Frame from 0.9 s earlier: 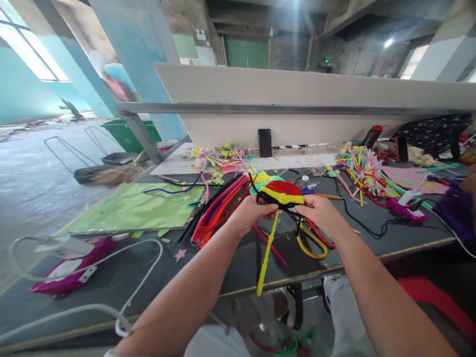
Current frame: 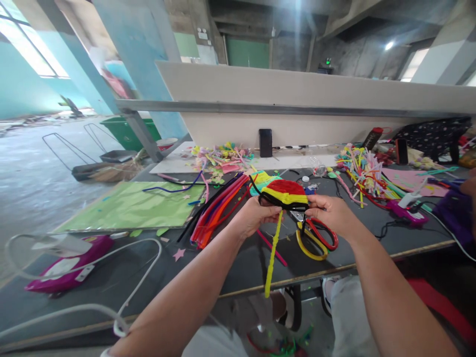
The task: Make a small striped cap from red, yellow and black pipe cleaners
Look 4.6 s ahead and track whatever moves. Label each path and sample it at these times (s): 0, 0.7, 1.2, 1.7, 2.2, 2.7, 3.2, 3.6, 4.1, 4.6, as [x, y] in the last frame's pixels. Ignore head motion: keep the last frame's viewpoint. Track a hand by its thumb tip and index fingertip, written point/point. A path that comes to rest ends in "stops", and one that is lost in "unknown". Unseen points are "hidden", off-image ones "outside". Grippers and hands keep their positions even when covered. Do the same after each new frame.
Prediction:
left hand: [283, 210]/[283, 204] [281, 205]/[278, 202] [280, 204]/[278, 200] [279, 203]/[277, 202] [280, 203]/[278, 203] [277, 200]/[278, 200] [267, 189]/[268, 196] [265, 188]/[265, 199] [271, 193]/[273, 192] [277, 200]/[277, 196]
right hand: [306, 212]/[298, 199] [309, 204]/[304, 200] [307, 202]/[306, 192] [307, 198]/[309, 200] [302, 199]/[307, 207] [305, 197]/[305, 198] [310, 197]/[310, 198] [310, 196]/[310, 200] [308, 196]/[306, 200] [303, 196]/[312, 191]

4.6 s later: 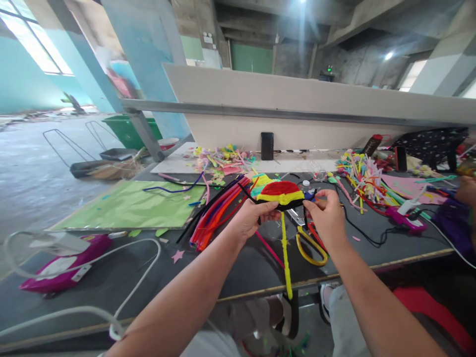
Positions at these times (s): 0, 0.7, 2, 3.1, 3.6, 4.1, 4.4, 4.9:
right hand: [305, 201]/[313, 195] [306, 200]/[310, 197] [305, 200]/[305, 197] [305, 200]/[304, 187] [304, 202]/[313, 188] [302, 200]/[305, 199] stops

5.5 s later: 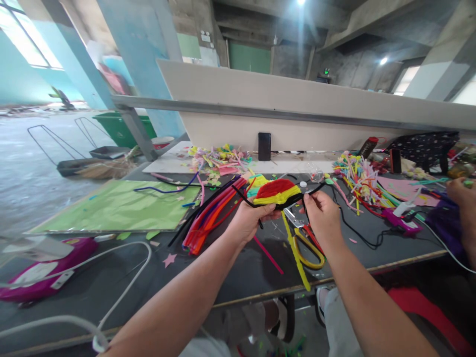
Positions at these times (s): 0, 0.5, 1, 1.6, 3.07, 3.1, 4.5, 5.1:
red, yellow and black pipe cleaner cap: [279, 194] [276, 193] [279, 194] [280, 198] [295, 223] [296, 223] [305, 235] [303, 237]
left hand: [277, 207]/[276, 199] [274, 204]/[274, 199] [277, 207]/[276, 200] [278, 207]/[278, 201] [280, 211]/[282, 207] [280, 211]/[282, 208] [287, 217]/[286, 216] [285, 217]/[285, 216]
right hand: [305, 195]/[302, 201] [303, 196]/[301, 200] [305, 196]/[303, 203] [301, 196]/[300, 202] [294, 218]/[287, 214] [294, 218]/[287, 215] [297, 226]/[293, 219] [294, 227]/[292, 221]

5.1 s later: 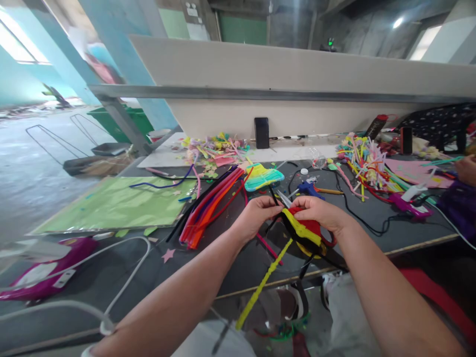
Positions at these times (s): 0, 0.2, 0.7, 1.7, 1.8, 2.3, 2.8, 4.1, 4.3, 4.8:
left hand: [283, 209]/[283, 207] [283, 208]/[283, 206] [283, 211]/[284, 208] [285, 210]/[284, 207] [285, 210]/[284, 207] [284, 207]/[283, 208] [280, 206]/[285, 205] [283, 223]/[280, 223] [287, 221]/[280, 229] [287, 215]/[279, 225]
right hand: [292, 218]/[290, 212] [294, 218]/[292, 212] [295, 221]/[293, 213] [286, 220]/[286, 220] [286, 220]/[286, 220] [285, 217]/[287, 218] [285, 216]/[285, 217] [286, 221]/[282, 223] [287, 223]/[285, 226] [287, 220]/[279, 206]

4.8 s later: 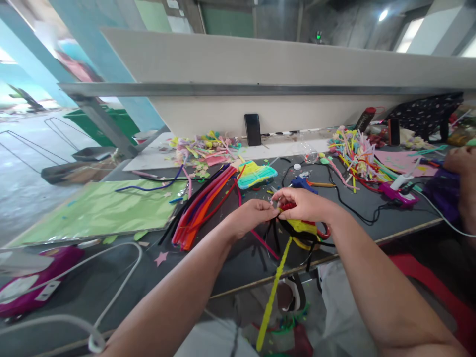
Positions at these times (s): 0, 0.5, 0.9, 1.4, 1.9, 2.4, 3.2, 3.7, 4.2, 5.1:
red, yellow and black pipe cleaner cap: [301, 228] [277, 187] [280, 193] [291, 204] [291, 199] [292, 200] [294, 187] [313, 218] stops
left hand: [281, 210]/[273, 220] [261, 187]/[261, 198] [269, 191]/[266, 202] [282, 204]/[279, 212] [273, 198]/[270, 209] [272, 195]/[269, 208] [278, 179]/[273, 186] [298, 195]/[290, 200] [293, 193]/[285, 200] [294, 204]/[294, 206]
right hand: [281, 215]/[273, 201] [279, 213]/[266, 209] [283, 195]/[283, 200] [287, 188]/[286, 192] [305, 180]/[303, 163] [323, 176]/[318, 176] unknown

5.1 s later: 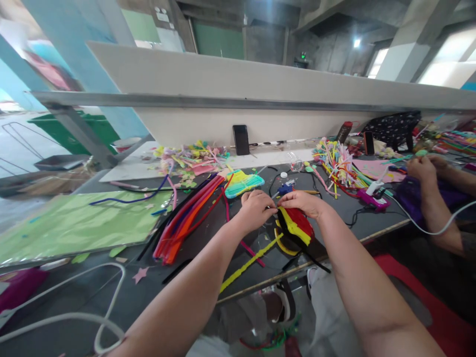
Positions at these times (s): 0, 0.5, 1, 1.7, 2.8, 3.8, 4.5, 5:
red, yellow and black pipe cleaner cap: [295, 226] [266, 175] [268, 173] [277, 179] [276, 184] [277, 184] stops
left hand: [278, 212]/[279, 213] [249, 182]/[248, 191] [251, 181]/[249, 187] [257, 185]/[258, 189] [261, 192]/[261, 195] [262, 193]/[261, 196] [257, 192]/[260, 198] [260, 199]/[262, 203]
right hand: [280, 207]/[278, 206] [295, 186]/[292, 184] [292, 183]/[294, 184] [294, 181]/[297, 183] [295, 186]/[296, 188] [296, 190]/[298, 191] [293, 194]/[294, 192] [298, 189]/[297, 191]

